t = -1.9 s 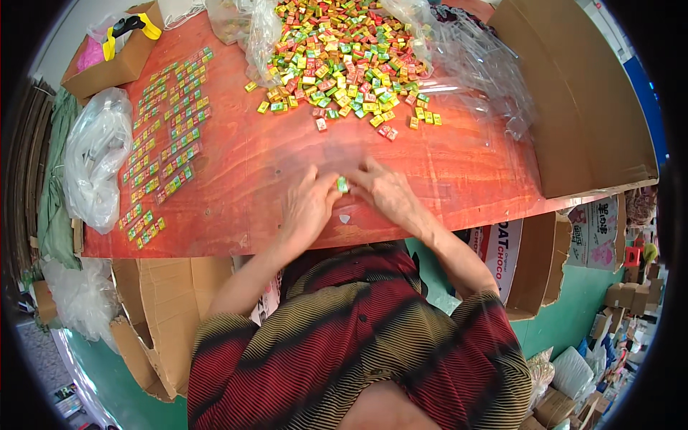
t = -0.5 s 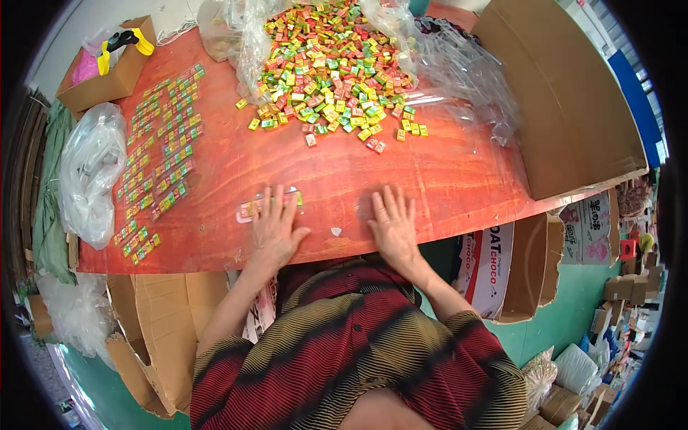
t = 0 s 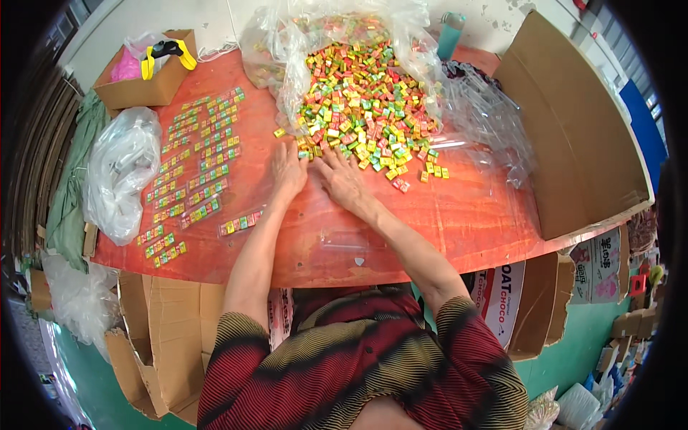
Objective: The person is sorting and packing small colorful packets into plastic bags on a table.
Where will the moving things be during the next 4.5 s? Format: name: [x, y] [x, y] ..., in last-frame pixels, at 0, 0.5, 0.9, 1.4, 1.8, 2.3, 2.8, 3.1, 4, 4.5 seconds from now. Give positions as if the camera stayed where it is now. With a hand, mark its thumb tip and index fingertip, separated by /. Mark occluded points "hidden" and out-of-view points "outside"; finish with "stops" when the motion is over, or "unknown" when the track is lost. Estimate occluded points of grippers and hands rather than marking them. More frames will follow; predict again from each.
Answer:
left hand: [305, 162]/[293, 142] [319, 155]/[312, 140] [313, 157]/[307, 145] [348, 215]/[341, 192] [345, 201]/[345, 180] [324, 173]/[327, 163] [323, 153]/[322, 143] [325, 183]/[320, 173] [349, 206]/[346, 197] [350, 213]/[347, 202]
right hand: [326, 178]/[323, 160] [365, 190]/[360, 175] [349, 193]/[338, 175] [389, 215]/[382, 200] [363, 206]/[359, 187] [361, 188]/[361, 178] [354, 201]/[356, 191] [372, 201]/[373, 188] [372, 209]/[381, 201] [371, 210]/[375, 206]

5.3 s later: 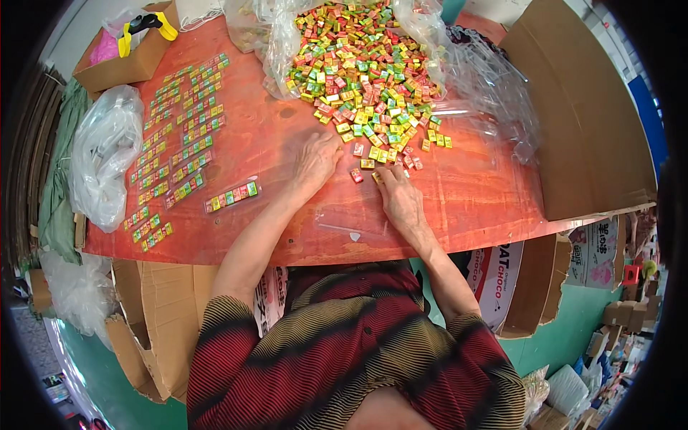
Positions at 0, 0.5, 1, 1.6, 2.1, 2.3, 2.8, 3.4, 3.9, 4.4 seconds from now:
row of colorful packets: hidden [360, 176] [372, 179] [377, 180] [379, 180] stops
left hand: [340, 155]/[339, 148] [361, 190]/[357, 163] [370, 189]/[370, 172] [374, 188]/[376, 174] stops
right hand: [383, 184]/[382, 173] [386, 185]/[388, 176] [394, 186]/[394, 171] [402, 188]/[404, 184] [416, 189]/[415, 172] [413, 193]/[414, 175] [405, 184]/[407, 172] [419, 178]/[421, 167] [410, 191]/[408, 176] [405, 197]/[409, 172]

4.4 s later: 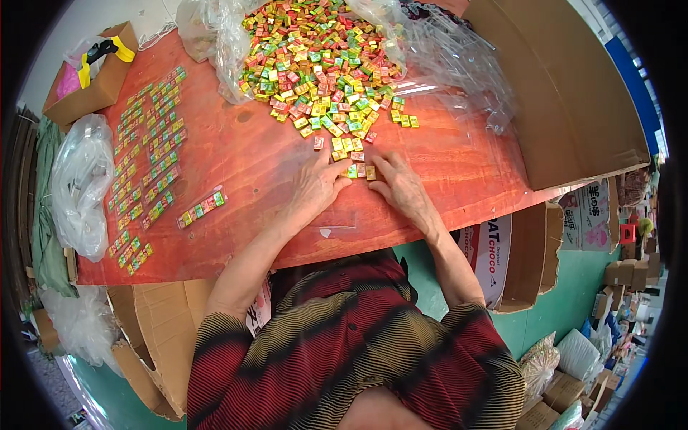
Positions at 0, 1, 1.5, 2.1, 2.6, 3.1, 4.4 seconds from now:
row of colorful packets: [353, 171] [348, 181] [322, 214] [313, 223] [309, 219] [323, 222] [312, 223]
left hand: [348, 183]/[349, 166] [341, 189]/[345, 172] [316, 217]/[318, 199] [319, 235]/[309, 204] [312, 235]/[305, 205] [330, 234]/[331, 209] [313, 233]/[303, 207]
right hand: [377, 184]/[378, 158] [367, 189]/[361, 169] [344, 220]/[340, 200] [345, 244]/[343, 215] [329, 244]/[322, 218] [371, 210]/[368, 201] [350, 224]/[354, 216]

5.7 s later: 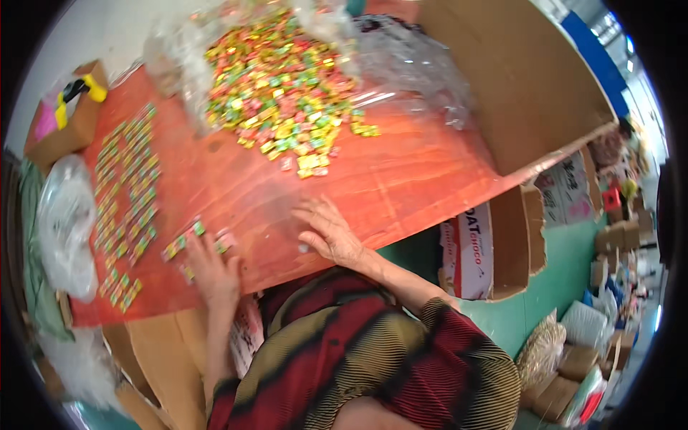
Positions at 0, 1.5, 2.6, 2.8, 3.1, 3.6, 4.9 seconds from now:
clear plastic tray: [209, 255] [190, 252] stops
row of colorful packets: [209, 255] [190, 252] stops
clear plastic tray: hidden [346, 177] [306, 203] [291, 218] [286, 220] [276, 214] [284, 235]
clear plastic tray: hidden hidden [367, 182] [357, 191] [419, 147] [404, 185] [388, 184]
left hand: [234, 259]/[206, 234] [346, 197]/[351, 165] [319, 241]/[310, 212] [308, 243]/[300, 222] [305, 242]/[298, 225] [292, 229]/[289, 216] [298, 190]/[294, 173]
right hand: [309, 232]/[303, 205] [362, 192]/[361, 165] [390, 197]/[391, 191] [384, 184]/[388, 174] [428, 153]/[434, 155] [398, 189]/[401, 178] [314, 179]/[305, 158]

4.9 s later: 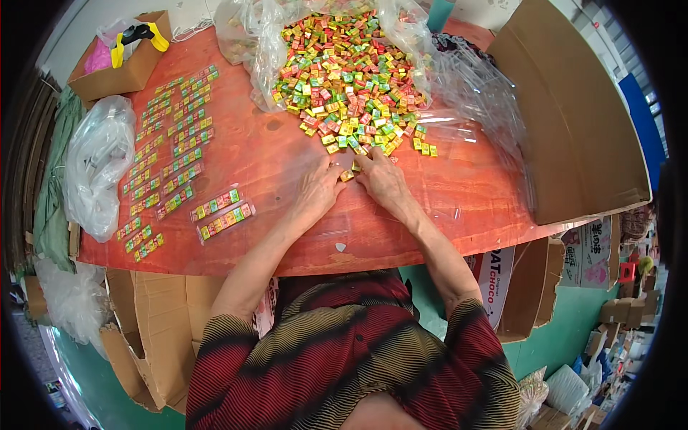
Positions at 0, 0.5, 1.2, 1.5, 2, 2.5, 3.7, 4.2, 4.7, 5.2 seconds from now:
row of colorful packets: hidden hidden [332, 175] [337, 175] [344, 174] [354, 174] [364, 174] [360, 175] [348, 177] [351, 179]
left hand: [344, 187]/[345, 169] [322, 180]/[323, 171] [330, 183]/[316, 180] [329, 186]/[315, 176] [339, 188]/[335, 170] [360, 190]/[358, 169] [359, 189]/[359, 165] [348, 189]/[348, 168] [328, 186]/[328, 168] [339, 192]/[338, 166]
right hand: [363, 180]/[359, 158] [344, 182]/[339, 176] [361, 176]/[355, 169] [376, 176]/[376, 169] [369, 178]/[371, 171] [378, 170]/[376, 163] [394, 166]/[400, 156] [383, 183]/[383, 171] [375, 183]/[374, 170] [370, 146]/[372, 138]

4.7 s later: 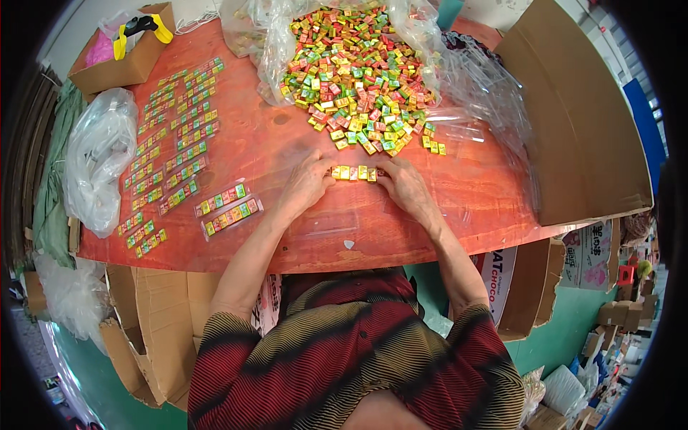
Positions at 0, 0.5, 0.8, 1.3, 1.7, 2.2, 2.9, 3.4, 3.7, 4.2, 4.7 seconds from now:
row of colorful packets: [355, 173] [358, 175] [361, 173] [359, 174] [359, 173] [335, 174] [349, 175] [343, 176] [332, 198] [322, 219] [322, 218]
left hand: [334, 182]/[335, 163] [346, 188]/[345, 162] [348, 186]/[347, 163] [347, 186]/[347, 164] [346, 184]/[347, 163] [331, 186]/[330, 165] [344, 186]/[344, 165] [338, 187]/[339, 171] [326, 209]/[324, 191] [325, 251]/[305, 216] [331, 249]/[310, 210]
right hand: [382, 180]/[381, 166] [378, 143]/[380, 135] [353, 120]/[351, 112] [402, 161]/[402, 151] [386, 182]/[386, 166] [348, 183]/[348, 166] [361, 188]/[361, 169] [359, 186]/[358, 170] [352, 207]/[348, 191] [340, 267]/[346, 222] unknown

